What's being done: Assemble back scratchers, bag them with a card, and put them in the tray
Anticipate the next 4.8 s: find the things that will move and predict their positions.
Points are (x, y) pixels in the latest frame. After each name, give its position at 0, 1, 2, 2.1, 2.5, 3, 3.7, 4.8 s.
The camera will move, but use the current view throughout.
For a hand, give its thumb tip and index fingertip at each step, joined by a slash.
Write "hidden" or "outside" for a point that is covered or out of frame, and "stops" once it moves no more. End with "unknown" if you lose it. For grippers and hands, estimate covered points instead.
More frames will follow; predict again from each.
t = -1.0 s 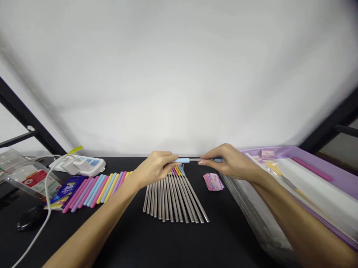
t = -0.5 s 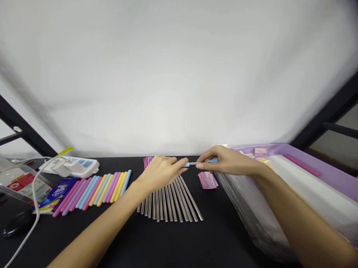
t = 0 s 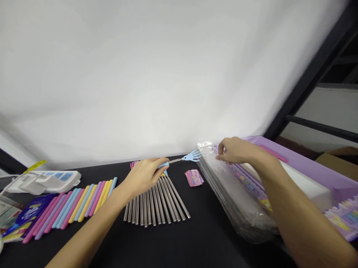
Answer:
blue telescopic back scratcher with handle: (169, 162) (176, 168) (172, 170) (174, 168) (176, 169) (155, 151) (156, 168) (156, 166)
clear plastic sleeve bag: hidden (227, 188) (194, 181) (183, 181) (180, 168) (182, 137) (214, 116) (209, 118)
left hand: (167, 166)/(170, 163) (172, 171)/(174, 169) (179, 178)/(173, 171) (185, 182)/(175, 166) (183, 182)/(176, 166) (168, 159)/(167, 154) (160, 169)/(163, 171) (159, 168)/(164, 167)
right hand: (217, 160)/(221, 161) (223, 167)/(227, 170) (190, 147)/(197, 151) (186, 146)/(192, 149) (187, 144)/(189, 146) (177, 149)/(176, 148) (187, 135)/(193, 142) (188, 131)/(196, 139)

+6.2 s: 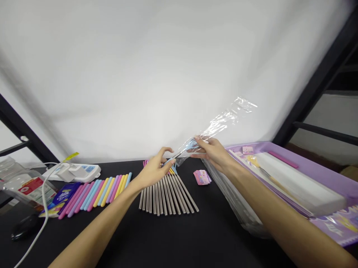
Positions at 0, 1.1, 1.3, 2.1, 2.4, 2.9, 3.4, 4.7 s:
blue telescopic back scratcher with handle: (171, 159) (181, 153) (183, 153) (195, 150) (192, 150) (193, 150) (194, 156) (187, 211)
clear plastic sleeve bag: (215, 127) (207, 131) (206, 134) (203, 142) (195, 145) (195, 146) (195, 154) (187, 217)
left hand: (176, 160)/(175, 154) (179, 160)/(175, 164) (181, 162)/(179, 154) (184, 169)/(183, 159) (185, 168)/(182, 158) (186, 166)/(185, 170) (188, 164)/(181, 155) (186, 172)/(183, 152)
right hand: (193, 138)/(193, 141) (191, 141)/(189, 143) (191, 141)/(190, 143) (193, 142)/(192, 141) (190, 147)/(190, 144) (190, 149)/(190, 144) (189, 147)/(190, 150) (206, 187)/(201, 171)

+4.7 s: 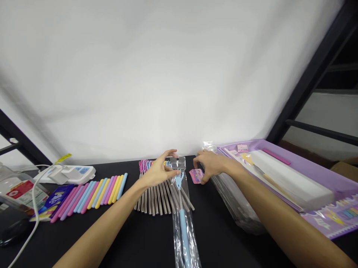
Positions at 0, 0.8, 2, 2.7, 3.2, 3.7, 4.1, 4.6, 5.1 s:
blue telescopic back scratcher with handle: (182, 211) (182, 217) (182, 217) (183, 220) (181, 217) (181, 214) (180, 215) (178, 216) (178, 213)
small pink label card: (196, 174) (195, 160) (198, 162) (181, 166) (182, 157) (183, 155) (181, 160) (184, 153) (180, 158)
left hand: (181, 172)/(178, 152) (181, 177)/(180, 156) (182, 179)/(181, 158) (184, 180)/(179, 154) (184, 177)/(177, 148) (183, 173)/(176, 150) (184, 174)/(178, 153) (182, 175)/(181, 164) (182, 171)/(182, 164)
right hand: (202, 186)/(197, 170) (196, 166)/(198, 160) (198, 169)/(199, 166) (182, 168)/(179, 165) (181, 160)/(185, 156) (180, 158)/(179, 156) (181, 164)/(180, 155) (181, 154)/(181, 155) (179, 155)/(179, 155)

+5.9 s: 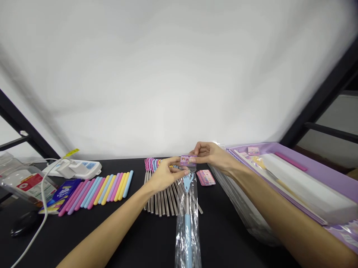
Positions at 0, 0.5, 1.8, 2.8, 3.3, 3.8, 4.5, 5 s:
blue telescopic back scratcher with handle: (188, 215) (188, 216) (299, 164) (269, 172) stops
clear plastic sleeve bag: (188, 215) (188, 216) (297, 163) (267, 170) stops
small pink label card: (188, 161) (188, 162) (256, 126) (256, 151) stops
metal scratcher shaft with blue claw: (196, 200) (196, 200) (196, 200) (196, 200) (196, 200) (177, 171) (177, 140) (189, 135)
blue handle grip: (128, 184) (128, 184) (128, 184) (128, 184) (128, 184) (128, 184) (146, 174) (157, 153)
left hand: (192, 172)/(190, 163) (191, 171)/(188, 160) (255, 148)/(247, 139) (214, 189)/(210, 169) (172, 164)/(172, 169) (137, 167)/(136, 170) (155, 168)/(158, 168) (161, 156)/(164, 154)
right hand: (190, 161)/(196, 155) (191, 154)/(192, 152) (273, 155)/(280, 151) (231, 168)/(228, 165) (196, 177)/(194, 172) (175, 166)/(171, 162) (178, 138)/(181, 138) (188, 133)/(192, 135)

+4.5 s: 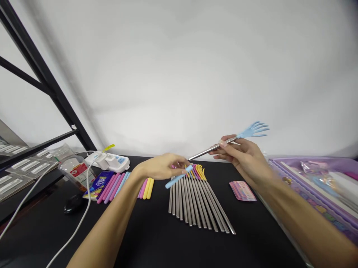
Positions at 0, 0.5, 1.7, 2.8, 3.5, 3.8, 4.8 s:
metal scratcher shaft with blue claw: (219, 144) (237, 141) (211, 164) (191, 151) (204, 153) (215, 159) (209, 158)
blue handle grip: (178, 177) (192, 157) (189, 164) (119, 144) (147, 151) (196, 160) (168, 153)
left hand: (188, 172)/(190, 172) (197, 160)/(199, 158) (200, 165)/(197, 167) (171, 148)/(168, 147) (178, 156)/(174, 159) (202, 164)/(201, 163) (193, 161)/(191, 159)
right hand: (220, 142)/(220, 143) (234, 139)/(236, 141) (220, 166)/(221, 173) (248, 159)/(246, 163) (239, 159)/(242, 160) (220, 165)/(226, 166) (227, 160)/(223, 164)

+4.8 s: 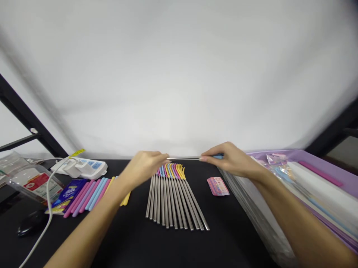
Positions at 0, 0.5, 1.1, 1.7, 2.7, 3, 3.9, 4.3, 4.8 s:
metal scratcher shaft with blue claw: (183, 159) (177, 155) (160, 151) (176, 158) (193, 158) (197, 166) (210, 169) (205, 162) (186, 146)
blue handle grip: (142, 156) (125, 153) (77, 147) (96, 162) (164, 161) (182, 167) (193, 171) (187, 168) (181, 166)
clear plastic sleeve bag: hidden hidden hidden hidden hidden hidden (259, 200) (267, 199) (205, 183)
left hand: (169, 162)/(168, 160) (162, 153)/(160, 155) (152, 147)/(151, 148) (175, 158)/(176, 157) (164, 163)/(167, 159) (172, 164)/(181, 160) (199, 172)/(200, 171) (197, 167)/(196, 167) (203, 166)/(197, 159)
right hand: (200, 160)/(198, 164) (199, 157)/(198, 161) (209, 162)/(212, 162) (197, 162)/(204, 164) (213, 159)/(226, 161) (203, 174)/(218, 170) (248, 179)/(256, 179) (252, 168)/(256, 172) (201, 164)/(200, 162)

